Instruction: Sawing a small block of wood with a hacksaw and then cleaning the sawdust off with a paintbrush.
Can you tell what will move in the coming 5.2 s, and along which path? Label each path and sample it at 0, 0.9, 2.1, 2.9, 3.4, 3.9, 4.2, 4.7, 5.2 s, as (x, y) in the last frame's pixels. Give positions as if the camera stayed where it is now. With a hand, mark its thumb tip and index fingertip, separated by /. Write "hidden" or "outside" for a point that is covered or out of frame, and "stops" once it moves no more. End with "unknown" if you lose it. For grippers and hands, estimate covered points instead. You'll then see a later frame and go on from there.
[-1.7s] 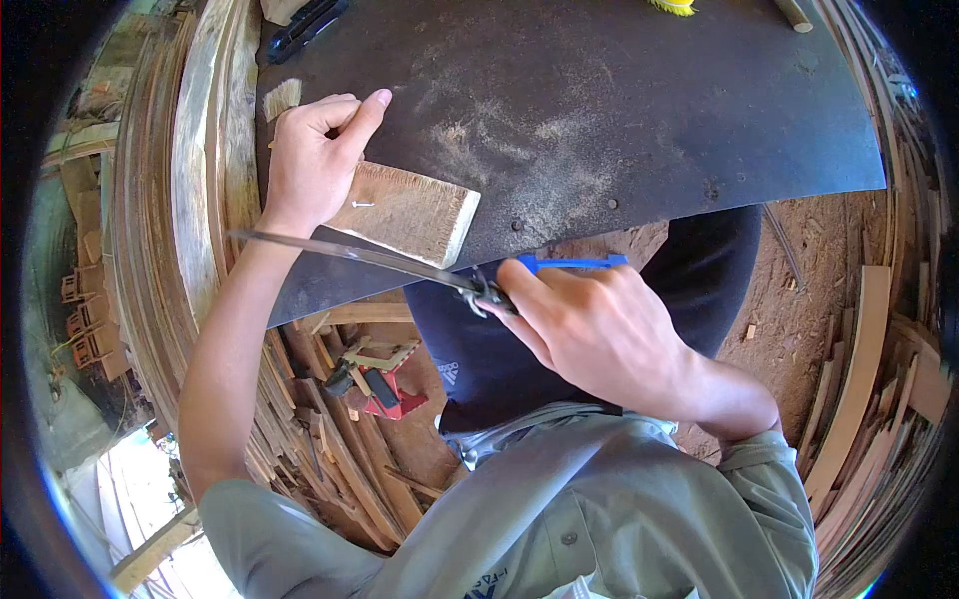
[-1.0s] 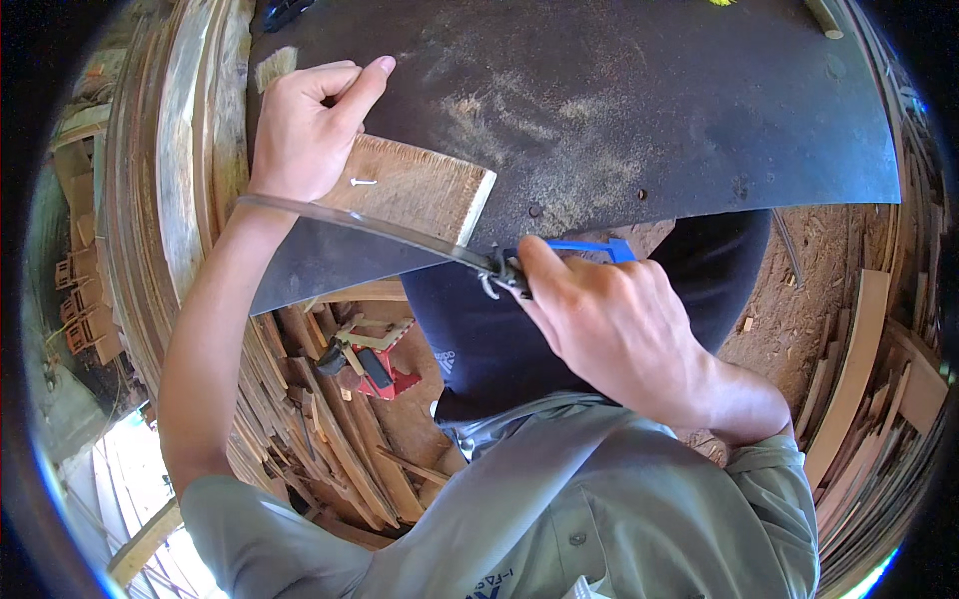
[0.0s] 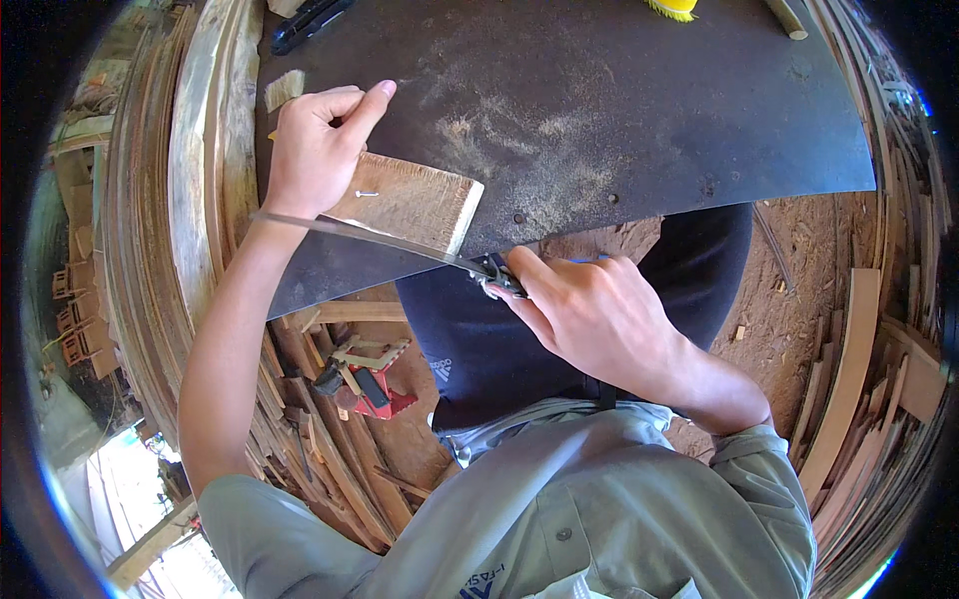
small hand saw with black handle: (453, 261) (437, 260) (444, 264) (440, 264) (503, 273) (566, 291) (485, 262) (462, 259) (479, 264)
right hand: (506, 301)/(535, 282) (510, 283)/(530, 280) (509, 296)/(533, 281) (513, 290)/(536, 279) (569, 303)/(591, 300) (598, 337)/(623, 324) (538, 308)/(575, 295) (519, 302)/(558, 287) (536, 303)/(567, 293)

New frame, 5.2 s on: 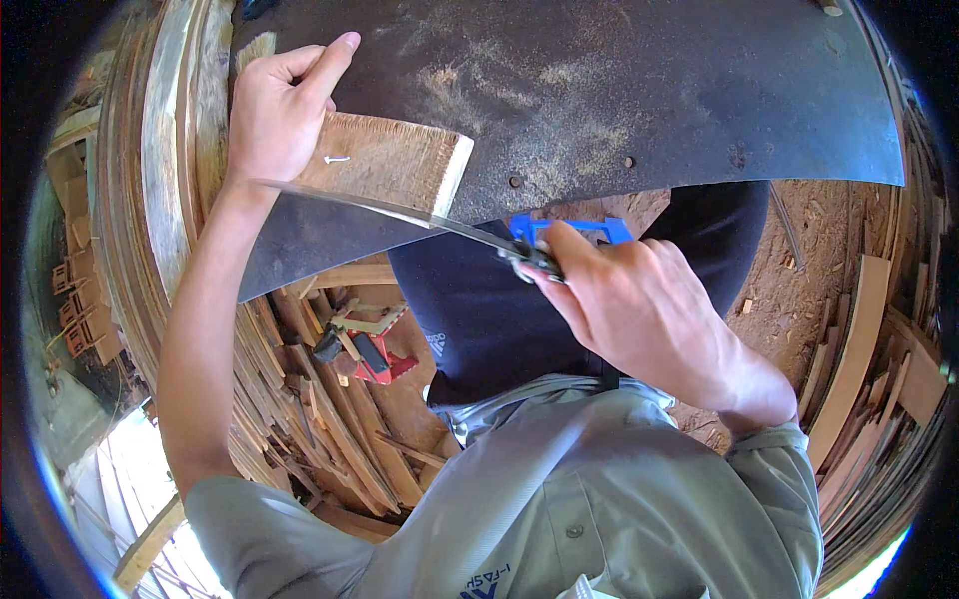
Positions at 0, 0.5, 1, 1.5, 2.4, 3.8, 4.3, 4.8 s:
small hand saw with black handle: (472, 234) (689, 245) (525, 140) (455, 182) (430, 180) (716, 239) (489, 182) (537, 192)
wood block with a nail: (372, 162) (383, 151) (392, 142) (396, 143) (393, 147) (396, 137) (397, 142) (411, 132)
left hand: (350, 49)/(323, 99) (364, 40)/(313, 95) (371, 33)/(332, 89) (370, 36)/(319, 90) (356, 38)/(322, 96) (367, 38)/(336, 95) stops
right hand: (537, 279)/(573, 267) (699, 312)/(721, 302) (571, 264)/(587, 224) (523, 242)/(547, 224) (507, 242)/(527, 221) (720, 305)/(728, 297) (552, 249)/(572, 227) (592, 254)/(610, 239)

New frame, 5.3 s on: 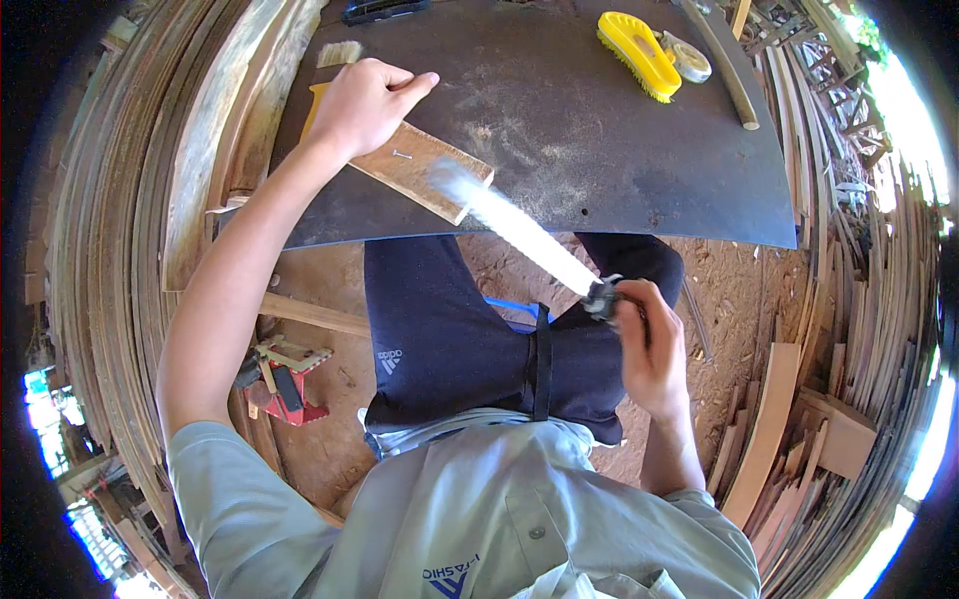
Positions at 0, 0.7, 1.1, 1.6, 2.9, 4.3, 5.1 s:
small hand saw with black handle: (562, 267) (446, 224) (449, 222) (441, 225) (440, 227) (622, 307) (602, 228)
left hand: (431, 80)/(388, 115) (435, 79)/(385, 110) (431, 81)/(380, 111) (430, 81)/(385, 111) (425, 86)/(369, 115) (419, 85)/(377, 117) (457, 200)/(425, 131)
right hand: (618, 303)/(619, 302) (492, 280)/(517, 266) (494, 277)/(519, 264) (491, 277)/(518, 267) (496, 275)/(520, 258) (637, 331)/(647, 325) (599, 302)/(613, 298)

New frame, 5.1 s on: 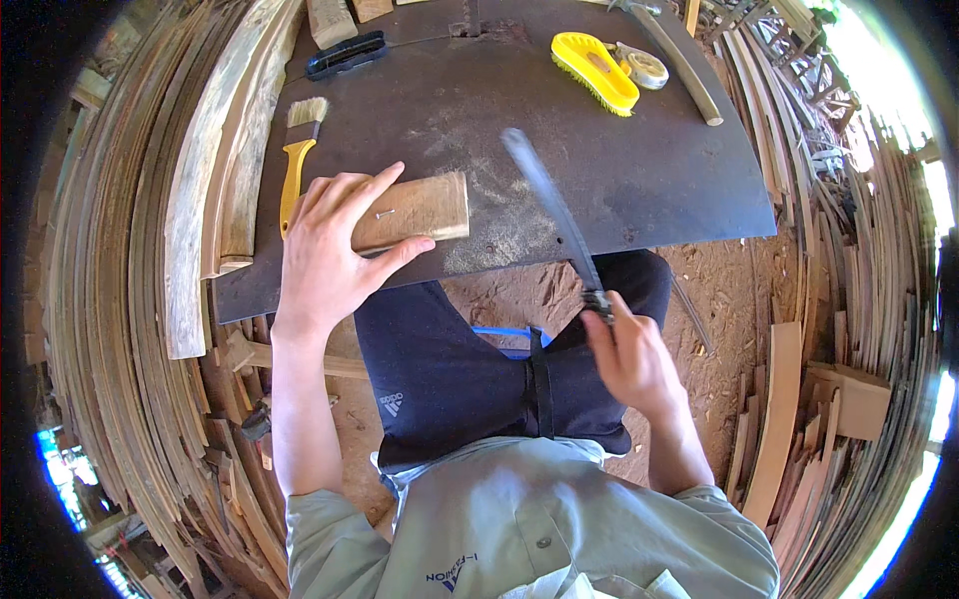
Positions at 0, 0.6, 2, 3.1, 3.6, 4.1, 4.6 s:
small hand saw with black handle: (577, 252) (468, 225) (452, 232) (511, 247) (462, 222) (577, 312) (451, 226)
wood block with a nail: (396, 213) (407, 213) (409, 211) (410, 211) (415, 223) stops
left hand: (433, 247)/(395, 185) (437, 225)/(407, 175) (431, 225)/(406, 177) (439, 223)/(399, 180) (450, 235)/(403, 194) (443, 235)/(404, 191) (442, 240)/(406, 193)
right hand: (583, 323)/(597, 317) (490, 297)/(519, 293) (475, 300)/(505, 302) (533, 315)/(561, 322) (487, 281)/(515, 284) (579, 370)/(592, 368) (480, 286)/(507, 294)

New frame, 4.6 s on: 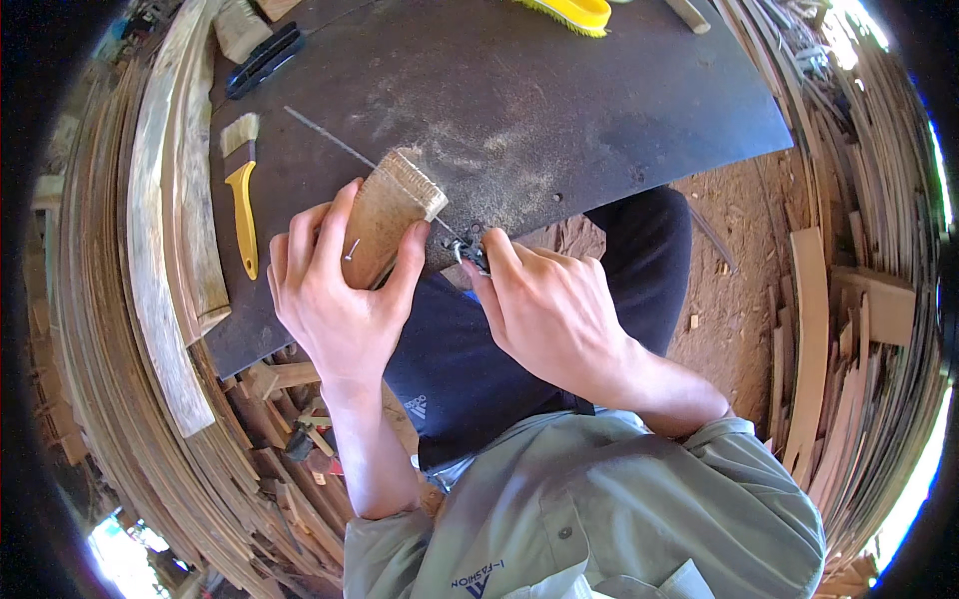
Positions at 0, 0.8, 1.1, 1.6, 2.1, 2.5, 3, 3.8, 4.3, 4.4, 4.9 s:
small hand saw with black handle: (424, 208) (428, 214) (527, 271) (431, 215) (409, 207) (519, 271) (445, 217) (423, 210) (540, 269) (596, 297) (431, 193)
left hand: (418, 227)/(361, 186) (418, 225)/(355, 185) (422, 222)/(358, 186) (414, 222)/(354, 183) (412, 226)/(352, 188) (411, 220)/(350, 184) (407, 211)/(345, 178) stops
right hand: (475, 270)/(508, 271) (500, 275)/(521, 277) (570, 333)/(592, 323) (484, 282)/(519, 278) (476, 275)/(503, 267) (572, 337)/(590, 327) (491, 286)/(522, 274) (475, 266)/(508, 260) (587, 337)/(607, 331) (618, 354)/(635, 346) (479, 263)/(508, 255)

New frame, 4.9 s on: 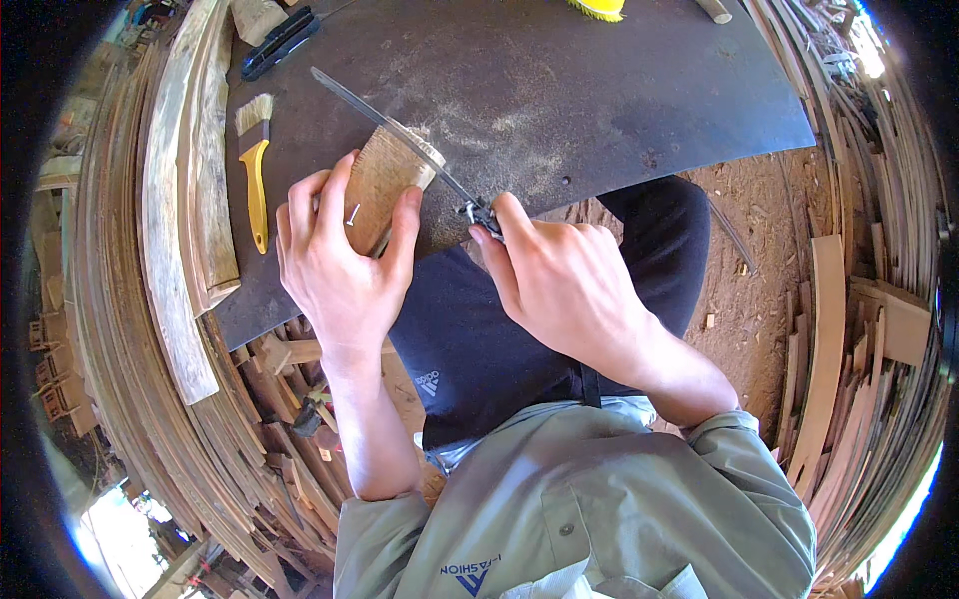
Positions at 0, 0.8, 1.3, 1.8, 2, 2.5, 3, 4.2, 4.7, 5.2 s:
small hand saw with black handle: (439, 172) (566, 242) (484, 192) (443, 191) (441, 193) (448, 207) (464, 226) (436, 188) (412, 201) (425, 201)
left hand: (413, 191)/(353, 156) (419, 186)/(356, 157) (420, 186)/(358, 158) (416, 191)/(357, 158) (411, 187)/(351, 159) (404, 190)/(352, 155) (395, 183)/(342, 147) (406, 186)/(353, 152) (393, 194)/(349, 155) (400, 193)/(354, 153)
right hand: (485, 244)/(515, 237) (596, 312)/(615, 295) (525, 268)/(555, 267) (490, 252)/(523, 251) (495, 251)/(528, 248) (506, 275)/(535, 269) (517, 285)/(545, 282) (484, 257)/(510, 240) (471, 260)/(501, 253) (485, 281)/(506, 268)

